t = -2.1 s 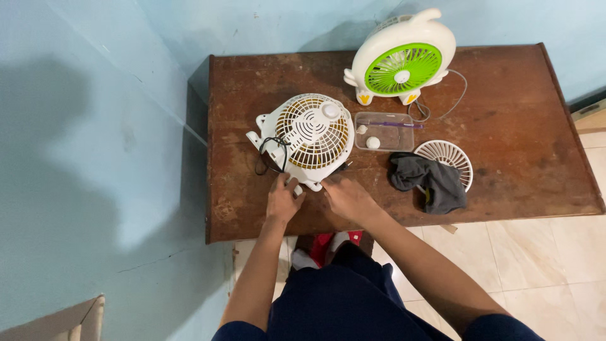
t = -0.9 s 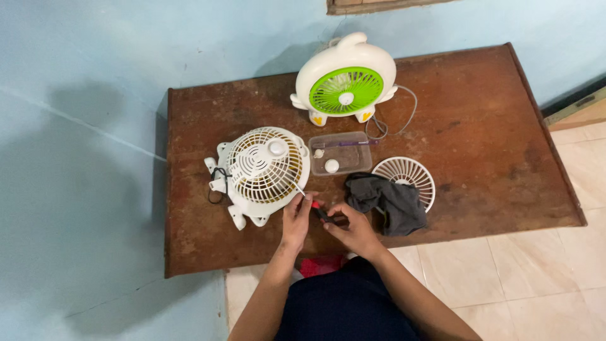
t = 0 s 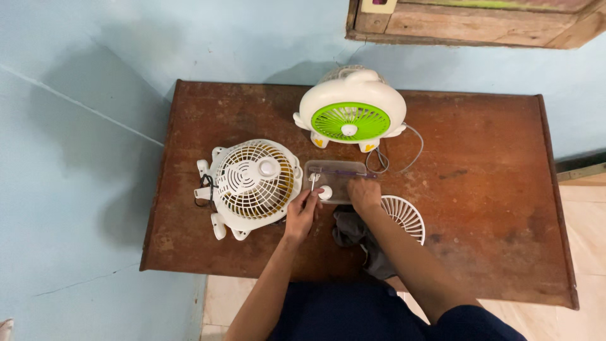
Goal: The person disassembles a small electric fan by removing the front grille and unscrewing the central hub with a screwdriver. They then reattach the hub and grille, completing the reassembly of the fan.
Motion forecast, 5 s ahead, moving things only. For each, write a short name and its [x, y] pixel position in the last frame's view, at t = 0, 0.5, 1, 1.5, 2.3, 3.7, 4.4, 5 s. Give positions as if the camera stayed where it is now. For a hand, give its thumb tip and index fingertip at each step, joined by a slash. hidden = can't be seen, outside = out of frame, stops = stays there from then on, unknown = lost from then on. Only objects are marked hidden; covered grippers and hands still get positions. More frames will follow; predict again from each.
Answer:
red and black screwdriver: [309, 195] [317, 203] [326, 220] [329, 225] [323, 225] [242, 210] [271, 209] [294, 185]
left hand: [315, 193]/[323, 192] [324, 201]/[328, 197] [333, 220]/[337, 214] [332, 228]/[335, 217] [323, 229]/[324, 219] [253, 211]/[265, 200] [280, 187]/[288, 186] [277, 170]/[284, 169]
right hand: [354, 186]/[354, 189] [347, 194]/[347, 187] [348, 205]/[344, 204] [348, 209]/[347, 202] [346, 211]/[346, 209] [289, 199]/[294, 197] [279, 240]/[272, 221] [287, 198]/[291, 175]

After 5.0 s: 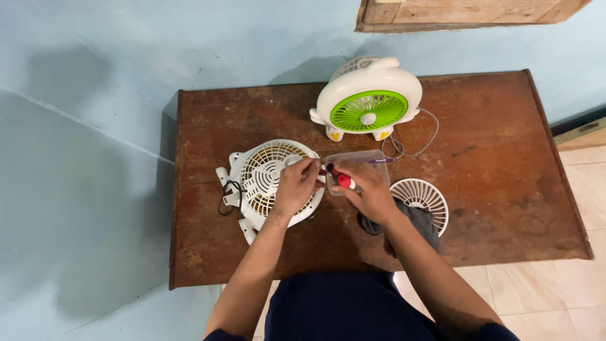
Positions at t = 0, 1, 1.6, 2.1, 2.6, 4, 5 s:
red and black screwdriver: [339, 177] [321, 143] [321, 148] [320, 150] [320, 150] hidden hidden
left hand: [317, 165]/[322, 164] [322, 147]/[322, 132] [321, 150]/[321, 137] [321, 152]/[324, 139] [320, 158]/[321, 141] [326, 162]/[323, 140] [326, 162]/[322, 141]
right hand: [335, 191]/[339, 167] [322, 155]/[324, 137] [319, 156]/[322, 139] [324, 162]/[327, 136] [321, 153]/[317, 141] [318, 150]/[331, 147] [316, 153]/[329, 145]

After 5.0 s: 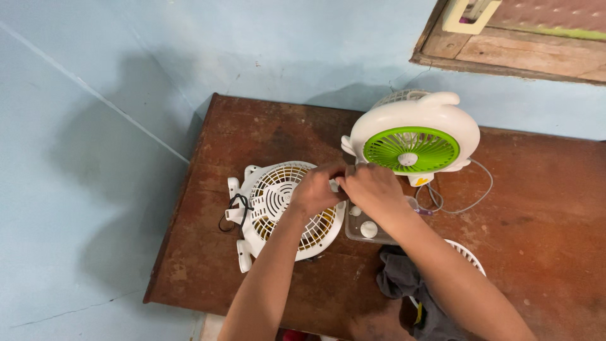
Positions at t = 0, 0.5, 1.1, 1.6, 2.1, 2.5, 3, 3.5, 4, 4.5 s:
right hand: [340, 182]/[356, 177] [357, 185]/[347, 174] [345, 181]/[362, 180] [340, 174]/[361, 188] [363, 195]/[346, 175] [349, 187]/[358, 174] [338, 182]/[353, 180] [349, 181]/[352, 180] [349, 189]/[343, 180] [352, 187]/[355, 183]

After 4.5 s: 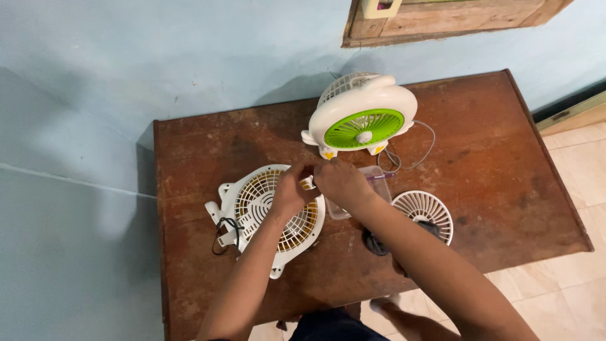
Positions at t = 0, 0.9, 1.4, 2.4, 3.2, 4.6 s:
red and black screwdriver: hidden hidden [330, 173] [317, 171] [328, 172] [327, 172]
left hand: [323, 188]/[316, 164] [323, 186]/[318, 170] [331, 182]/[332, 165] [322, 170]/[321, 161] [326, 175]/[332, 163] [329, 175]/[333, 161]

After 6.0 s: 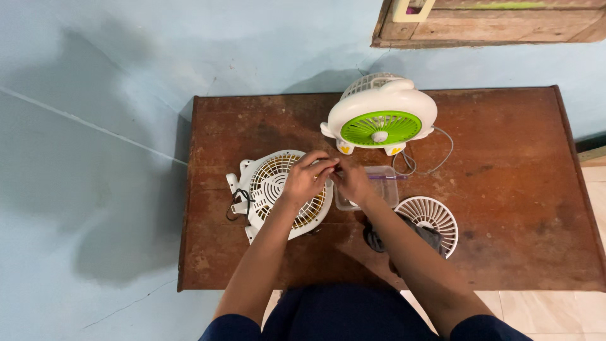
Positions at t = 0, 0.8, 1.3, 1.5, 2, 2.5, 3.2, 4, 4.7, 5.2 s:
red and black screwdriver: [335, 170] [332, 170] [369, 172] [365, 185] [328, 185] [329, 185] [335, 183] [368, 199] [375, 195] [364, 190]
thin purple brush: [381, 176] [381, 176] [381, 176] [381, 176] [381, 176] [381, 176] [387, 181] [377, 207] stops
round white hub cap: [358, 202] [358, 202] [358, 202] [358, 202] [358, 202] [381, 187] [376, 190] stops
left hand: [333, 169]/[336, 160] [328, 170]/[335, 160] [345, 184]/[349, 170] [350, 193]/[353, 190] [323, 203]/[328, 198] [326, 203]/[330, 200] [328, 203]/[335, 198] [356, 221]/[358, 211] [317, 225]/[320, 217] [272, 235]/[270, 223]
right hand: [330, 174]/[333, 162] [327, 174]/[332, 163] [368, 175]/[370, 171] [368, 194]/[368, 184] [368, 187]/[366, 182] [382, 183]/[385, 179] [393, 188]/[395, 189] [366, 197]/[365, 196] [384, 192]/[393, 182] [331, 213]/[329, 216]

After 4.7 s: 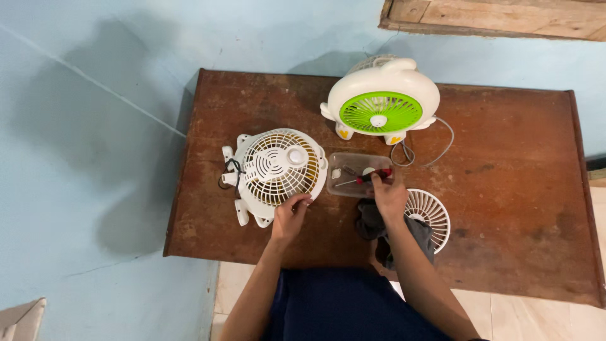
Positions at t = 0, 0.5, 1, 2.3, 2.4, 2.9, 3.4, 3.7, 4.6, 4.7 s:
yellow and white desk fan: [278, 173] [276, 167] [275, 169] [241, 166] [241, 165] [242, 175] [252, 170] stops
left hand: [305, 201]/[308, 194] [259, 205]/[258, 193] [258, 209]/[240, 189] [219, 199]/[199, 178] [231, 207]/[202, 182] [213, 201]/[196, 167] [214, 185]/[207, 151] [210, 202]/[187, 180] [346, 185]/[353, 175] [346, 177]/[350, 165]
right hand: [376, 177]/[387, 168] [321, 193]/[320, 196] [310, 195]/[310, 191] [233, 211]/[240, 183] [242, 207]/[243, 186] [291, 187]/[306, 165] [291, 188]/[308, 166] [295, 202]/[308, 183] [381, 190]/[381, 177] [380, 190]/[380, 178]

